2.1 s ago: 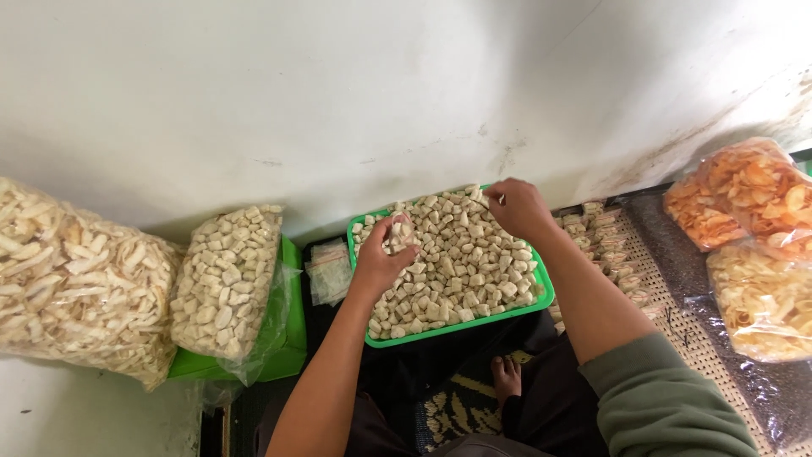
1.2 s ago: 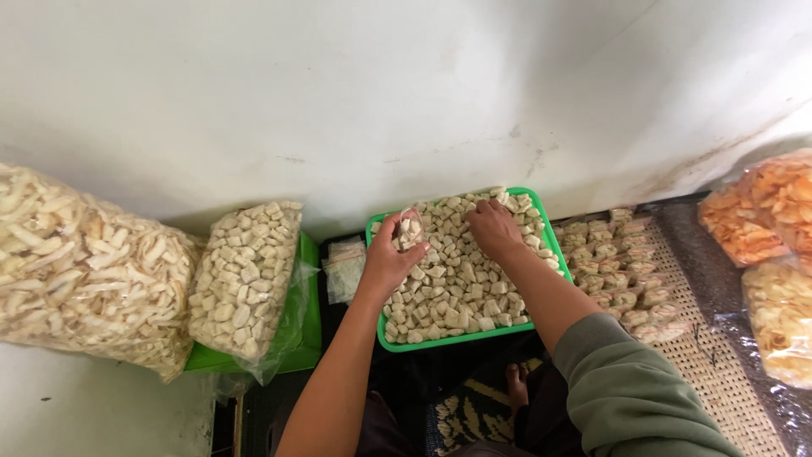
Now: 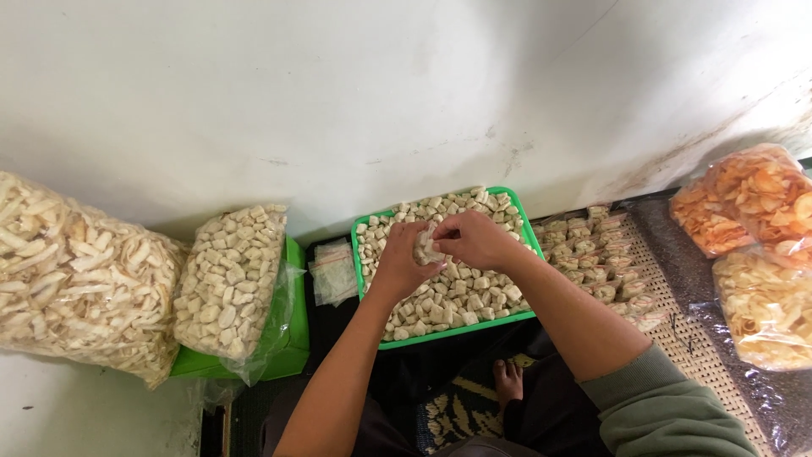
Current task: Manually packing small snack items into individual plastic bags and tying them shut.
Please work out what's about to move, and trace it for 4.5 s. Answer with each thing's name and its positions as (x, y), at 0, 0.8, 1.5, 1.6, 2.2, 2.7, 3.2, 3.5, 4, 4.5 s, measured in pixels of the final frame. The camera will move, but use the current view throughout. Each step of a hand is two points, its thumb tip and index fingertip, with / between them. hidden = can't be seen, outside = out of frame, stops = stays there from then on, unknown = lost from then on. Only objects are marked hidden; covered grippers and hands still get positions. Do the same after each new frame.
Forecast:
small clear zip bag of snack pieces: (428, 246) (386, 226) (364, 225) (363, 225) (364, 225) (368, 226) (399, 232) (409, 240) stops
left hand: (441, 269)/(427, 226) (414, 234)/(386, 207) (402, 229)/(366, 209) (398, 231)/(364, 209) (392, 229)/(363, 209) (396, 231)/(367, 208) (425, 247)/(395, 216) (434, 255)/(407, 220) (431, 252)/(403, 218) (432, 261)/(401, 224)
right hand: (440, 246)/(436, 247) (464, 243)/(459, 240) (425, 221)/(430, 224) (423, 222)/(430, 226) (419, 223)/(422, 227) (431, 228)/(431, 224) (423, 224)/(419, 210) (425, 235)/(411, 237) (429, 241)/(423, 233) (429, 234)/(420, 233)

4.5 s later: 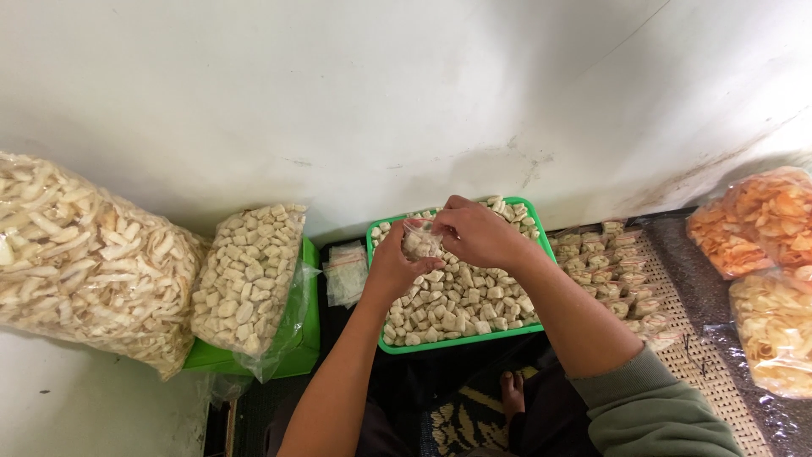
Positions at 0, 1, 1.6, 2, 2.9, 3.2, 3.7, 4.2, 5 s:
small clear zip bag of snack pieces: (421, 241) (413, 243) (373, 231) (370, 229) (385, 235) (408, 244) (416, 249) (412, 252) (363, 235)
left hand: (448, 265)/(418, 227) (432, 261)/(418, 233) (395, 243)/(379, 217) (392, 243)/(377, 218) (407, 250)/(390, 221) (424, 266)/(413, 232) (433, 268)/(419, 233) (428, 263)/(419, 231) (375, 240)/(365, 218)
right hand: (447, 238)/(438, 236) (440, 239)/(435, 240) (437, 240)/(430, 238) (417, 250)/(418, 246) (430, 222)/(428, 211) (432, 234)/(429, 229) (431, 239)/(428, 240) (434, 248)/(424, 251) (399, 254)/(396, 253)

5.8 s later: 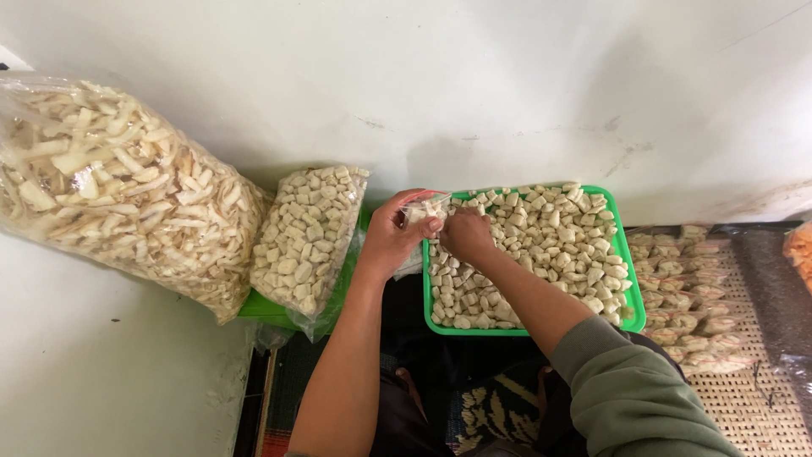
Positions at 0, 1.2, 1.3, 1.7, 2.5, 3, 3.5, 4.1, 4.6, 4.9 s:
small clear zip bag of snack pieces: (426, 211) (428, 212) (427, 212) (427, 213) (430, 214) (436, 217) (476, 237) (475, 242) (472, 234) (472, 225)
left hand: (439, 220)/(428, 197) (441, 223)/(431, 198) (440, 223)/(429, 197) (440, 224)/(430, 197) (452, 236)/(436, 197) (455, 237)/(440, 198) (486, 254)/(480, 217) (483, 255)/(479, 222) (474, 246)/(471, 221) (503, 251)/(461, 199)
right hand: (440, 234)/(450, 236) (465, 202)/(473, 199) (464, 207)/(467, 199) (465, 206)/(470, 206) (468, 207)/(468, 211) (479, 198)/(475, 187) (496, 234)/(487, 228) (507, 242)/(486, 244) (500, 232)/(496, 231) (486, 221)/(493, 224)

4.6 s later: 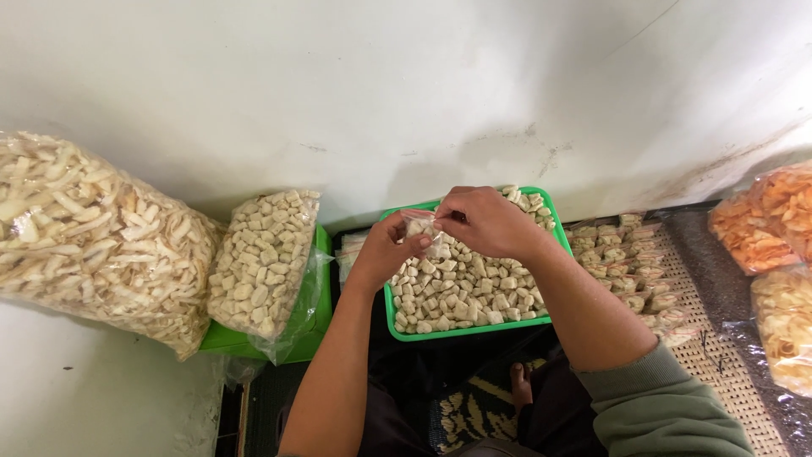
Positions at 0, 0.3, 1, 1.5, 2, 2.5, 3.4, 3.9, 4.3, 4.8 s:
small clear zip bag of snack pieces: (422, 231) (424, 224) (430, 243) (429, 238) (397, 221) (393, 217) (395, 214) stops
left hand: (428, 243)/(424, 220) (455, 244)/(413, 202) (445, 264)/(442, 221) (444, 255)/(435, 222) (412, 231)/(402, 203) (407, 227)/(395, 199) (409, 226)/(394, 202) (422, 230)/(407, 207) (417, 230)/(403, 207) (416, 228)/(400, 204)
right hand: (444, 225)/(441, 225) (433, 218)/(442, 220) (443, 236)/(442, 236) (444, 229)/(442, 229) (483, 206)/(478, 202) (467, 207)/(466, 202) (513, 206)/(511, 205) (484, 227)/(479, 226) (449, 245)/(443, 235) (433, 244)/(432, 247)

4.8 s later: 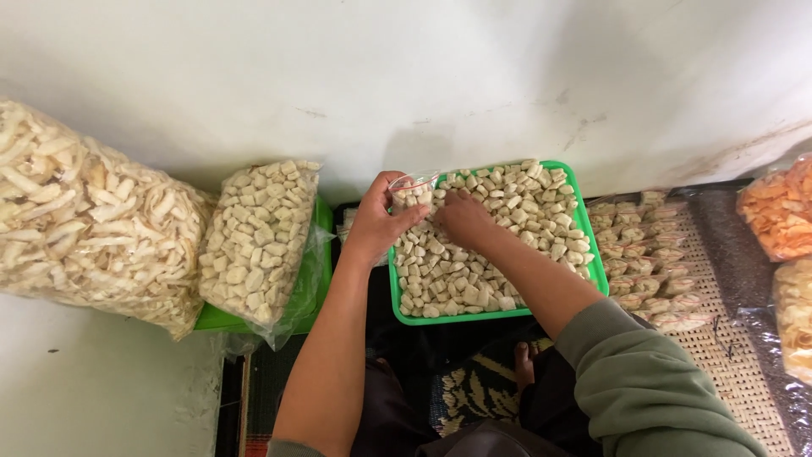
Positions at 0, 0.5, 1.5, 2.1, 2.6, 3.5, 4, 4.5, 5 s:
small clear zip bag of snack pieces: (412, 194) (411, 196) (414, 195) (417, 198) (446, 211) (455, 221) stops
left hand: (429, 209)/(412, 182) (428, 210)/(412, 185) (429, 211)/(414, 184) (433, 215)/(415, 185) (454, 231)/(445, 201) (462, 241)/(455, 200) (462, 248)/(449, 206) (457, 246)/(450, 211) (461, 242)/(456, 200)
right hand: (443, 224)/(442, 227) (463, 222)/(455, 228) (457, 216)/(458, 216) (482, 198)/(475, 191) (471, 205)/(462, 198) (469, 213)/(466, 212) (467, 216)/(456, 217) (460, 213)/(454, 215) (473, 201)/(455, 210)

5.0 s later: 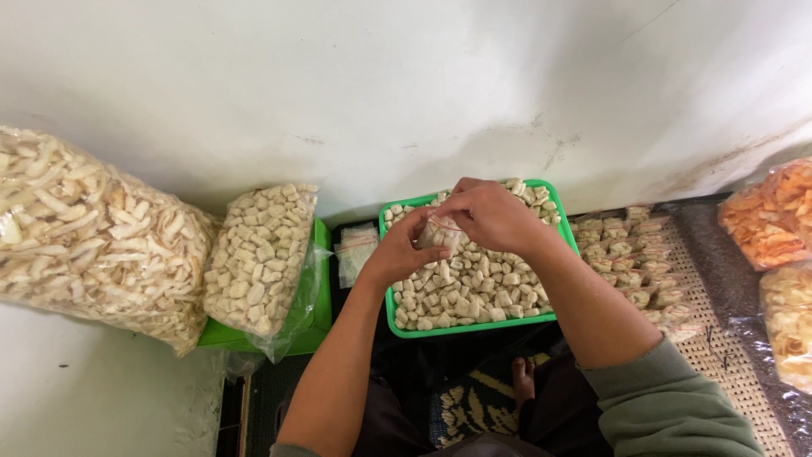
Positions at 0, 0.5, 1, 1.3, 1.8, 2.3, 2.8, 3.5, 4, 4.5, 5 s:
small clear zip bag of snack pieces: (440, 235) (442, 233) (441, 232) (440, 232) (413, 216) (409, 215) (417, 218) (438, 234) stops
left hand: (449, 254)/(444, 215) (448, 253)/(442, 213) (450, 254)/(441, 211) (449, 254)/(440, 211) (423, 232)/(408, 194) (423, 230)/(406, 192) (429, 235)/(413, 197) (448, 252)/(440, 214) (449, 251)/(441, 212) (451, 253)/(443, 212) (448, 246)/(443, 215)
right hand: (457, 214)/(440, 223) (462, 210)/(440, 227) (461, 211)/(443, 223) (462, 213)/(443, 224) (471, 211)/(467, 212) (470, 233)/(470, 228) (468, 200)/(467, 187) (442, 227)/(438, 224) (466, 222)/(452, 222) (452, 233)/(446, 227) (451, 227)/(448, 227)

